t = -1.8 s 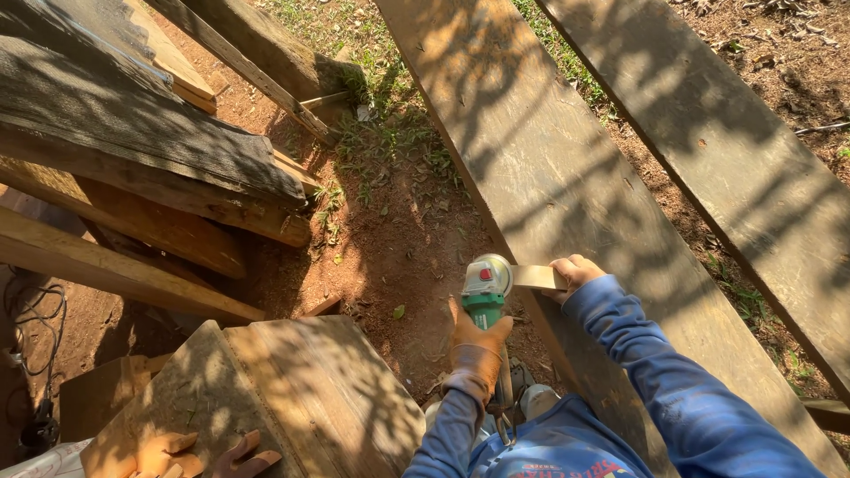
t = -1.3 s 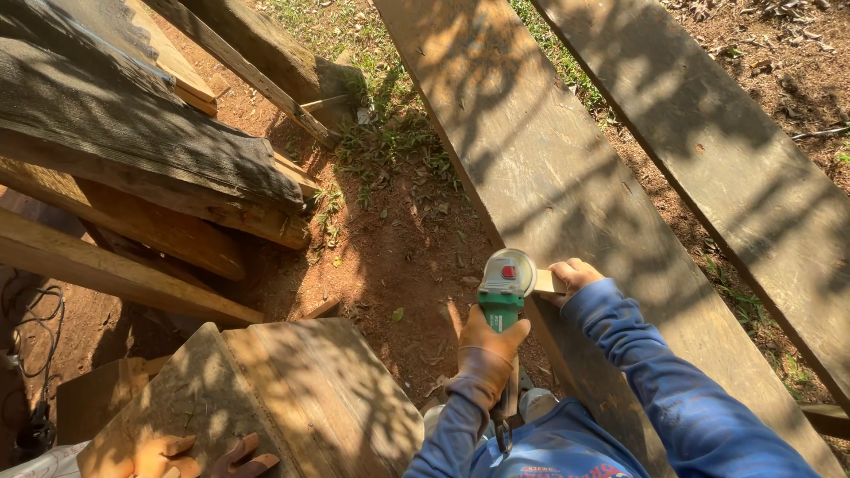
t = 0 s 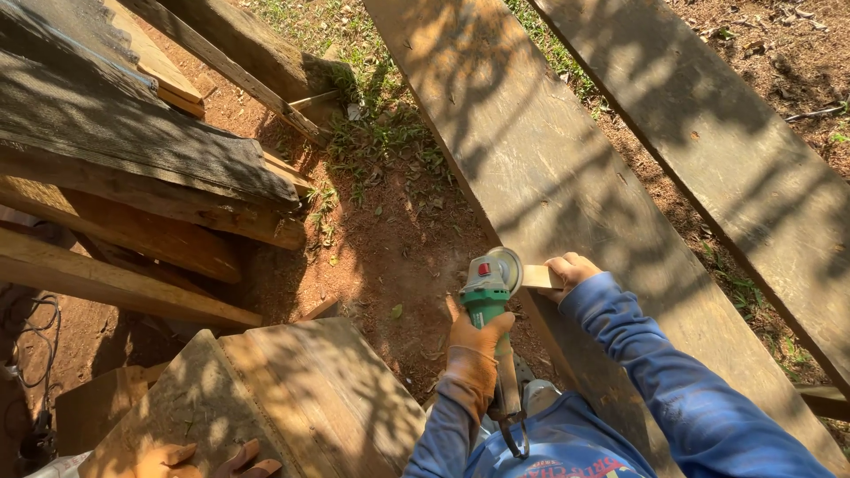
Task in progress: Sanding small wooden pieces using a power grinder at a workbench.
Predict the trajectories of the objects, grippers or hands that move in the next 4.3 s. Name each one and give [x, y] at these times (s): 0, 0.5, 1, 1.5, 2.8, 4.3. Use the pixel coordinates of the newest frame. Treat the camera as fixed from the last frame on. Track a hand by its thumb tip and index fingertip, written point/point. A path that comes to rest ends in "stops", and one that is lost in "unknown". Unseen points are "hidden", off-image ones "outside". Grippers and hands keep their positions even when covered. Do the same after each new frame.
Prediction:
green angle grinder: [487, 304] [491, 306] [483, 303] [471, 301] [472, 287] [477, 287]
pale forked wooden piece: [539, 276] [540, 278] [538, 276] [539, 273] [554, 255] [557, 251]
left hand: [521, 314]/[492, 309] [526, 313]/[496, 309] [517, 314]/[474, 308] [502, 307]/[470, 306] [499, 298]/[491, 298] [463, 289]/[472, 306]
right hand: [541, 292]/[547, 266] [541, 291]/[547, 267] [544, 291]/[550, 265] [551, 287]/[556, 260] [565, 269]/[572, 240] [570, 263]/[574, 235]

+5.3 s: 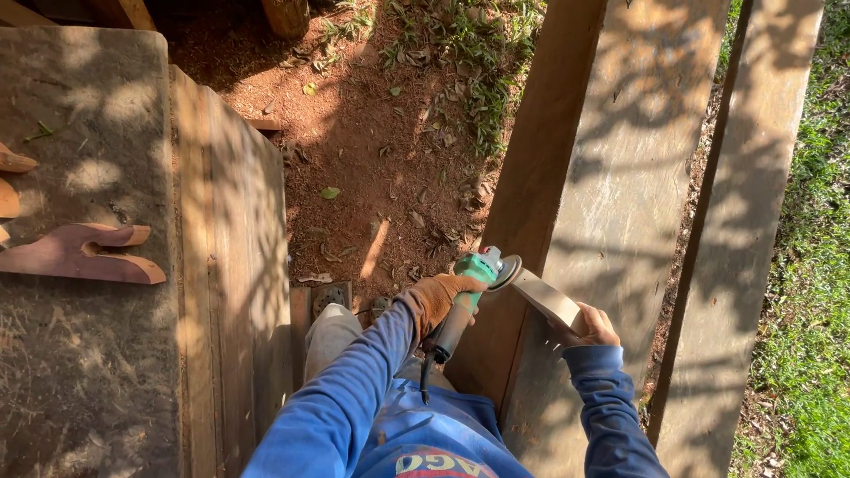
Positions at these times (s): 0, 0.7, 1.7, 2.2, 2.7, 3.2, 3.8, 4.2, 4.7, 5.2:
green angle grinder: [475, 276] [493, 282] [507, 290] [523, 304] [528, 304] [511, 293] [540, 307] [524, 292] [504, 279] [534, 307]
pale forked wooden piece: [550, 300] [551, 297] [556, 296] [567, 302] [566, 300] [556, 295] [576, 307] [562, 299] [550, 291] [571, 302]
left hand: [476, 278]/[478, 301] [506, 313]/[481, 295] [515, 316]/[491, 295] [532, 338]/[508, 317] [533, 338]/[504, 313] [515, 325]/[490, 301] [546, 342]/[520, 316] [534, 324]/[506, 302] [512, 310]/[485, 289] [541, 341]/[515, 316]

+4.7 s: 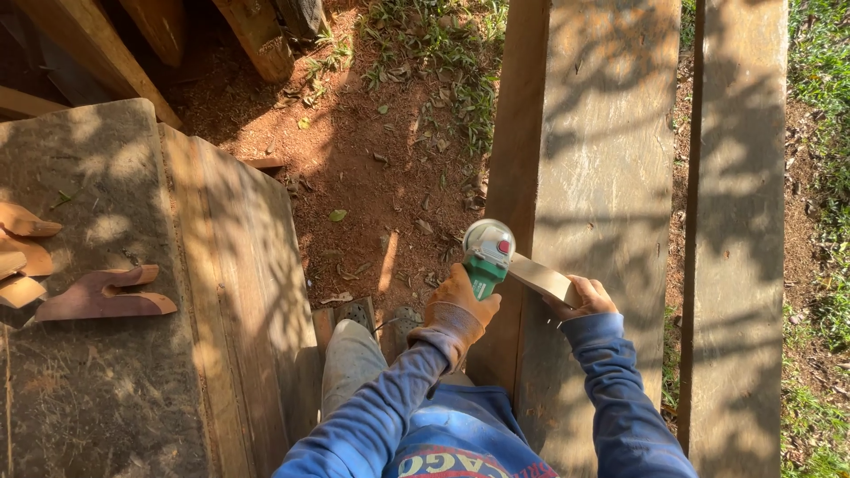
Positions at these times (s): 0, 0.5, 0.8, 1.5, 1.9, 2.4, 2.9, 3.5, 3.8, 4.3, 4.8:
green angle grinder: [486, 270] [516, 292] [502, 283] [486, 272] [488, 272] [475, 265] [493, 263] [483, 267] [462, 278] [402, 310] [330, 377]
pale forked wooden piece: [542, 279] [563, 286] [554, 283] [545, 280] [546, 282] [547, 281] [559, 281] [559, 279] [543, 288] [545, 313] [515, 327]
left hand: [497, 298]/[470, 282] [526, 323]/[502, 304] [515, 314]/[487, 297] [497, 301]/[472, 286] [502, 299]/[478, 286] [494, 286]/[475, 279] [511, 287]/[491, 285] [491, 284]/[486, 287] [490, 287]/[451, 294] [416, 331]/[405, 327] [346, 408]/[338, 391]
right hand: [546, 298]/[565, 278] [547, 295]/[565, 276] [546, 294]/[568, 278] [546, 297]/[566, 278] [547, 298]/[566, 279] [552, 299]/[572, 280] [555, 295]/[579, 278] [562, 299]/[583, 279] [551, 308]/[570, 287] [556, 343]/[587, 309] [552, 351]/[495, 347]

